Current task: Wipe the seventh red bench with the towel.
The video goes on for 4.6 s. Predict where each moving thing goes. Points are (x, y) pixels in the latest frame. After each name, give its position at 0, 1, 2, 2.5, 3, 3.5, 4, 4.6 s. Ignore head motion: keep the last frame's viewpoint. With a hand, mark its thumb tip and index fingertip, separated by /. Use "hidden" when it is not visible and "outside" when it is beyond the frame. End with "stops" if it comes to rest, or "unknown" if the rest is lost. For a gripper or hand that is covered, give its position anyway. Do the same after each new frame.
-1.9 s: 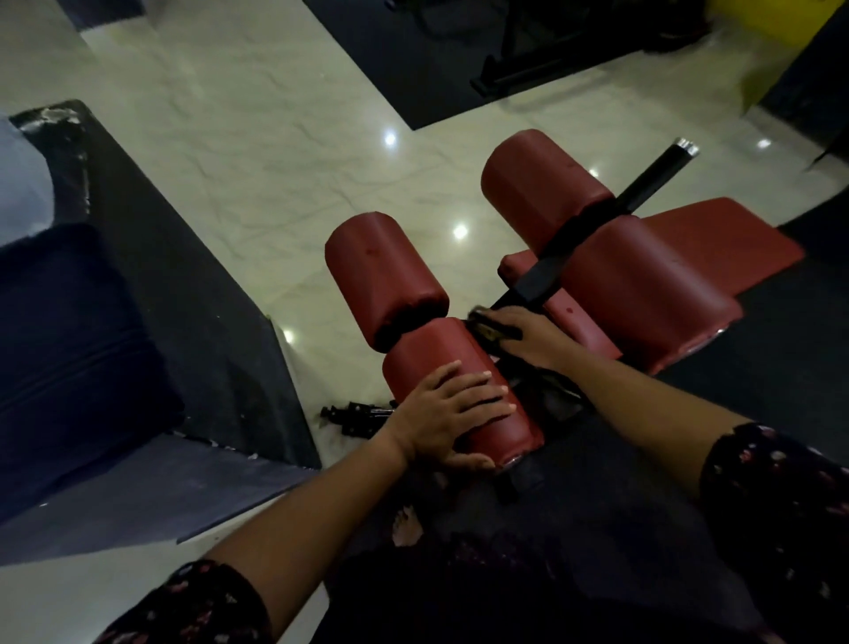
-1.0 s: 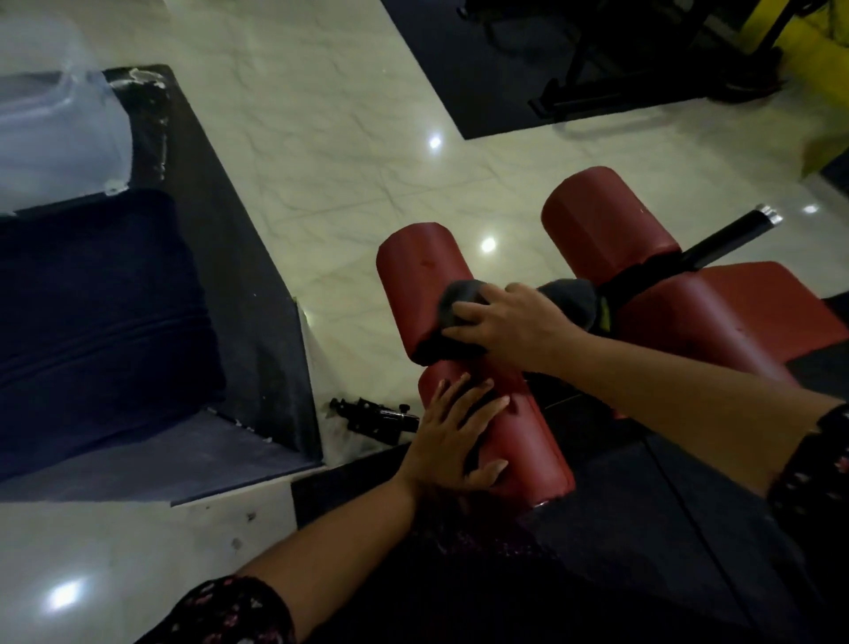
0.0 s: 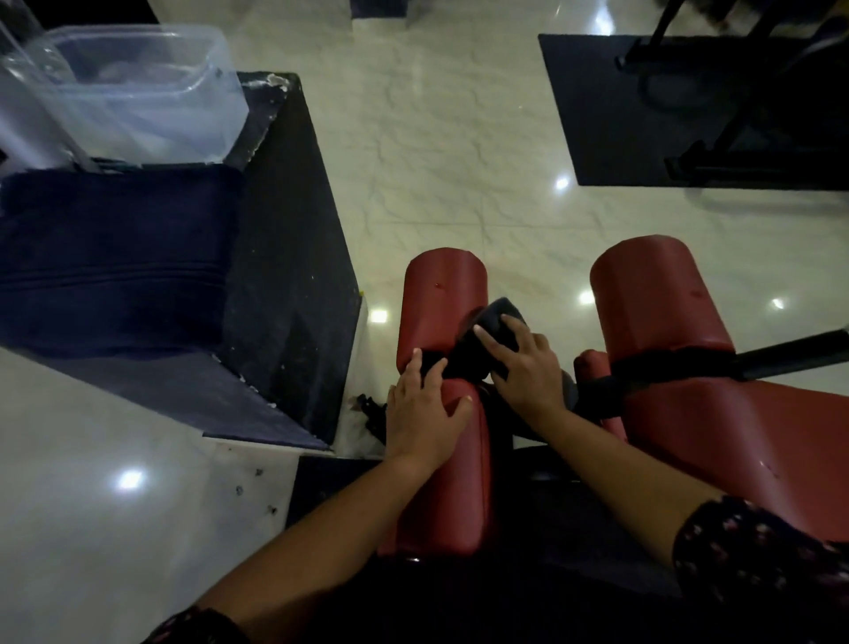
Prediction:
dark gray towel with yellow trim: (504, 348) (505, 356) (499, 344) (481, 239) (437, 298) (433, 232) (429, 233) (502, 281)
left hand: (466, 393)/(439, 352) (457, 415)/(457, 379) (444, 412)/(404, 375) (455, 419)/(448, 363) (457, 417)/(459, 375) (468, 427)/(473, 378) (460, 413)/(461, 361) (461, 327)/(446, 281)
right hand: (492, 372)/(482, 326) (489, 379)/(462, 344) (486, 372)/(449, 350) (454, 253)/(420, 246) (420, 348)/(393, 359) (399, 285)/(386, 288) (396, 277)/(388, 274) (496, 265)/(471, 251)

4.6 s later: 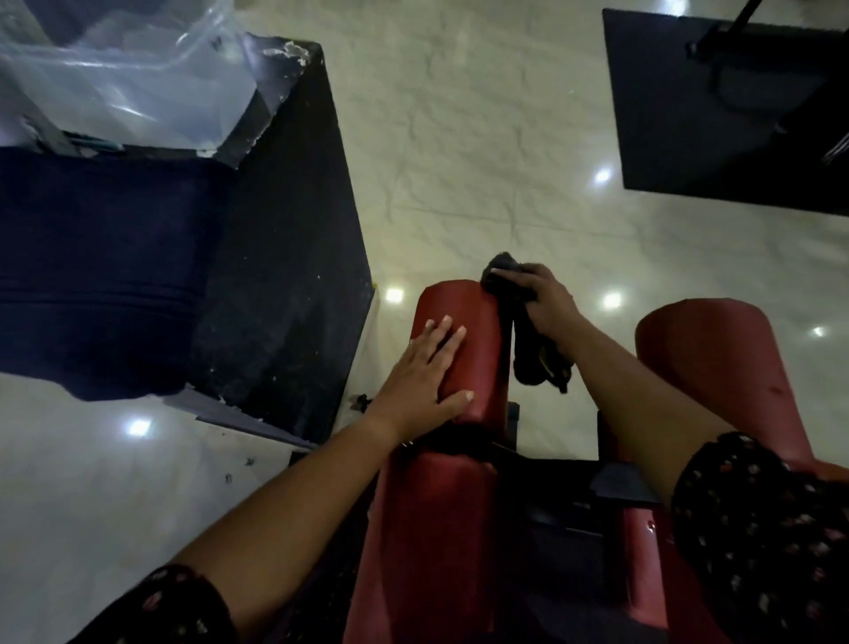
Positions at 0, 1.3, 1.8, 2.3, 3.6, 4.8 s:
dark gray towel with yellow trim: (527, 325) (512, 434) (457, 410) (522, 474) outside outside
left hand: (470, 393)/(459, 327) (447, 324)/(479, 310) (455, 336)/(485, 324) (489, 382)/(511, 386) (623, 486)/(650, 452) (799, 481)/(846, 450)
right hand: (522, 305)/(494, 284) (463, 463)/(432, 435) (429, 501)/(417, 466) (520, 515)/(498, 444) outside outside

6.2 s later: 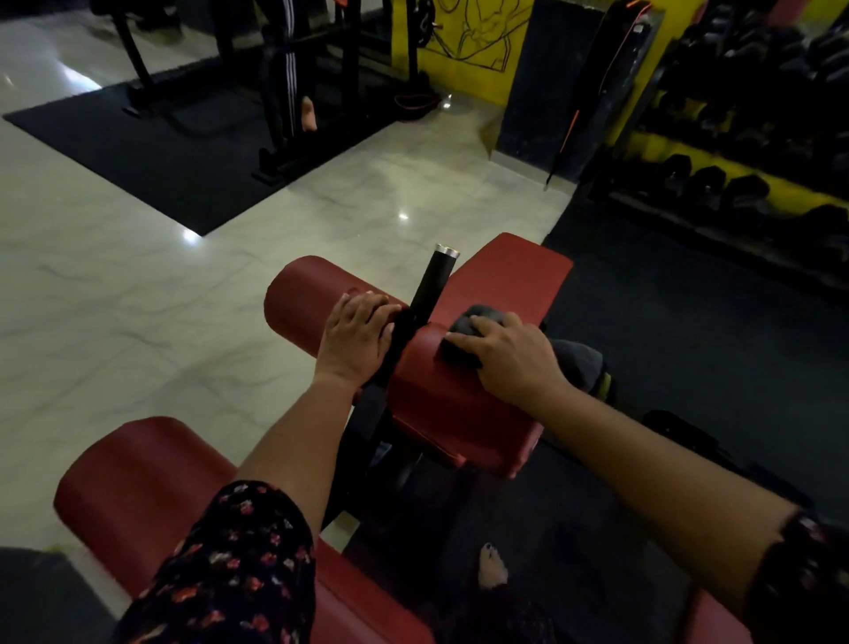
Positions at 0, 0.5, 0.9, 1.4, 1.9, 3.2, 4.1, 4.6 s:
dark gray towel with yellow trim: (524, 352) (472, 327) (585, 397) (488, 359) (548, 423) (563, 486) (555, 459) (550, 440)
left hand: (386, 323)/(390, 306) (382, 331)/(385, 307) (384, 331)/(388, 306) (383, 335)/(385, 304) (383, 334)/(384, 307) (388, 331)/(386, 302) (476, 384)/(480, 357) (474, 383)/(481, 355)
right hand: (469, 346)/(439, 321) (435, 349)/(399, 329) (548, 414)/(519, 373) (431, 363)/(421, 339) (494, 423)/(469, 396) (492, 503)/(487, 476) (533, 486)/(522, 442) (552, 431)/(583, 378)

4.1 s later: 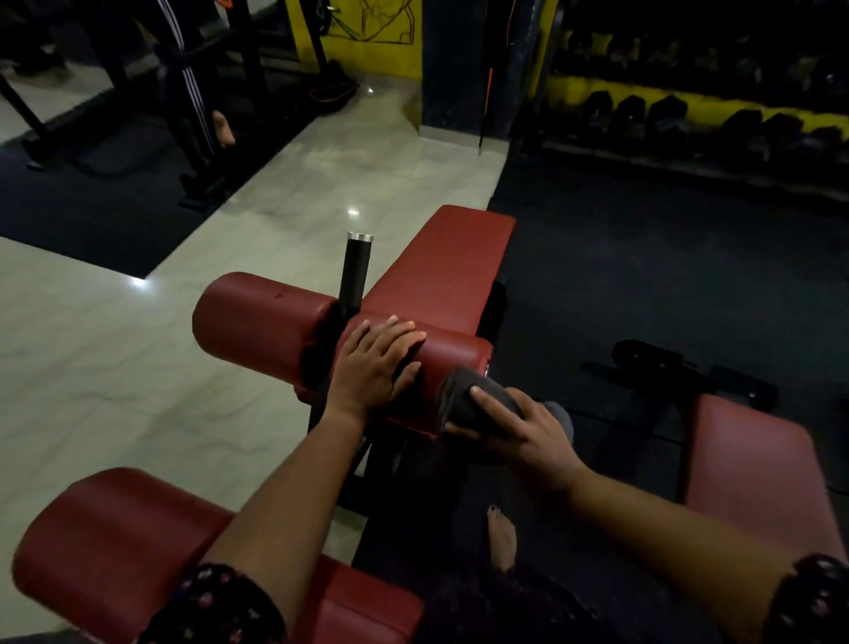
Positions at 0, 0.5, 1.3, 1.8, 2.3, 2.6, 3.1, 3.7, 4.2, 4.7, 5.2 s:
dark gray towel with yellow trim: (494, 409) (493, 393) (528, 383) (483, 297) (423, 293) (330, 292) (340, 244) (284, 211) (310, 278) (315, 272) (262, 261)
left hand: (414, 358)/(414, 331) (412, 358)/(414, 329) (415, 349)/(417, 328) (408, 344)/(381, 314) (422, 331)/(363, 339) (433, 328)/(361, 346) (435, 329)/(363, 347) (375, 305)/(321, 336) (371, 298)/(324, 337) stops
right hand: (483, 440)/(456, 402) (494, 384)/(510, 327) (510, 360)/(493, 319) (469, 295)/(438, 256) (371, 295)/(337, 296) (324, 342)/(301, 371) (349, 300)/(333, 319) (289, 231)/(262, 257) (340, 289)/(311, 281) (333, 273)/(315, 287) (236, 260)/(194, 274)

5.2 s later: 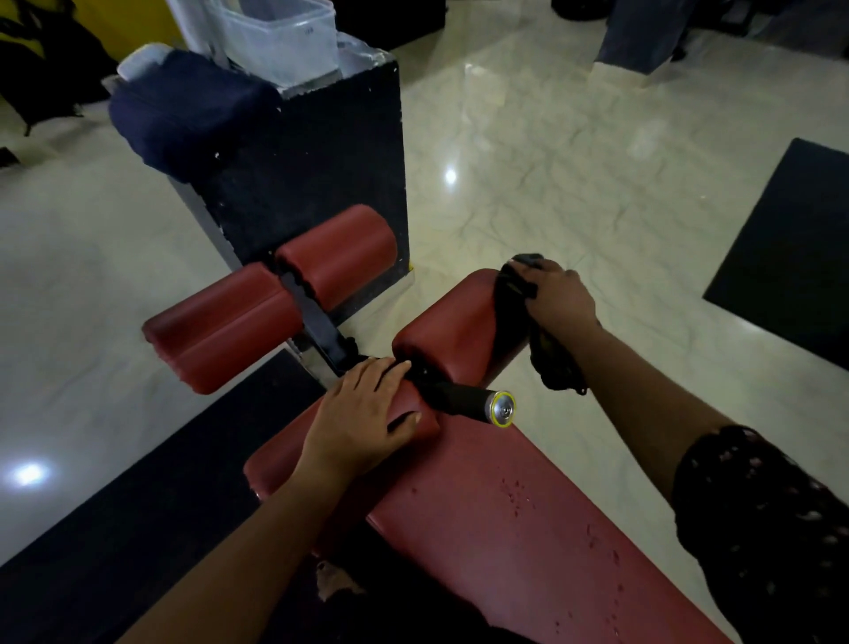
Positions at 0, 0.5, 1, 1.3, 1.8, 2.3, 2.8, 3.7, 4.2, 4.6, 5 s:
dark gray towel with yellow trim: (541, 325) (468, 340) (484, 287) (453, 301) (488, 251) (499, 257) (541, 351) (524, 383) (482, 500) (468, 568) (458, 576)
left hand: (417, 411)/(402, 358) (403, 404)/(379, 355) (407, 409)/(395, 363) (409, 408)/(395, 369) (402, 404)/(361, 358) (400, 404)/(362, 358) (399, 406)/(360, 371) (374, 465)/(370, 396) (365, 486)/(373, 419) (366, 489)/(371, 426) (365, 480)/(371, 428)
right hand: (535, 297)/(510, 261) (465, 346)/(417, 335) (452, 299)/(410, 295) (416, 316)/(383, 319) (437, 282)/(414, 290) (460, 270)/(434, 273) (548, 330)/(547, 287) (531, 369)/(543, 345) (483, 455)/(488, 422) (449, 525)/(455, 471) (438, 549)/(438, 498)

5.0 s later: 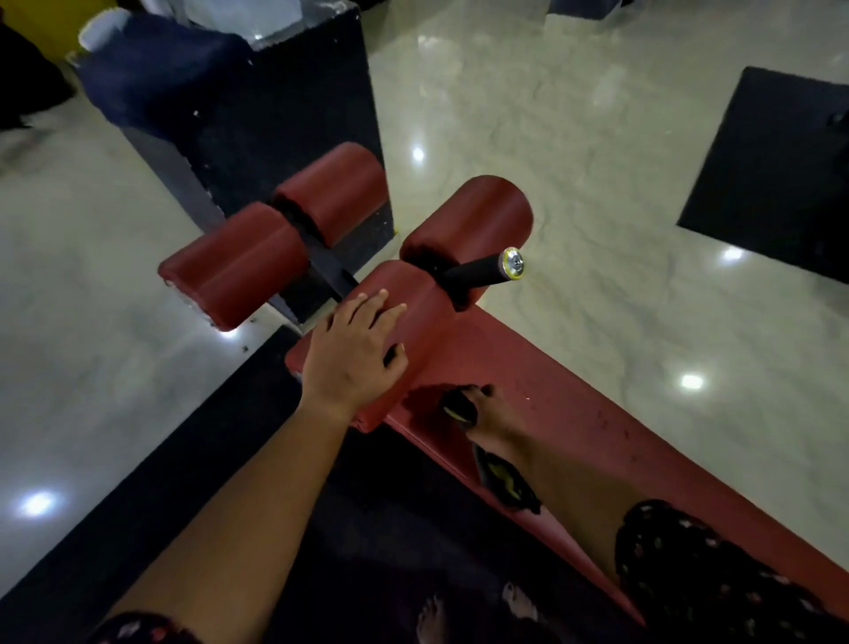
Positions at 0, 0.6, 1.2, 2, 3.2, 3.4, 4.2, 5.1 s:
dark gray towel with yellow trim: (488, 449) (444, 427) (440, 416) (442, 418) (459, 421) (445, 437) (520, 370) (538, 391)
left hand: (398, 348)/(394, 309) (415, 374)/(443, 323) (413, 365)/(435, 317) (414, 362)/(423, 300) (425, 360)/(426, 303) (423, 356)/(421, 300) (440, 407)/(442, 380) (460, 386)/(468, 372)
right hand: (466, 429)/(460, 390) (422, 442)/(394, 414) (407, 416)/(388, 386) (415, 429)/(388, 402) (449, 419)/(425, 392) (433, 439)/(411, 401) (513, 351)/(505, 323) (527, 375)/(512, 351)

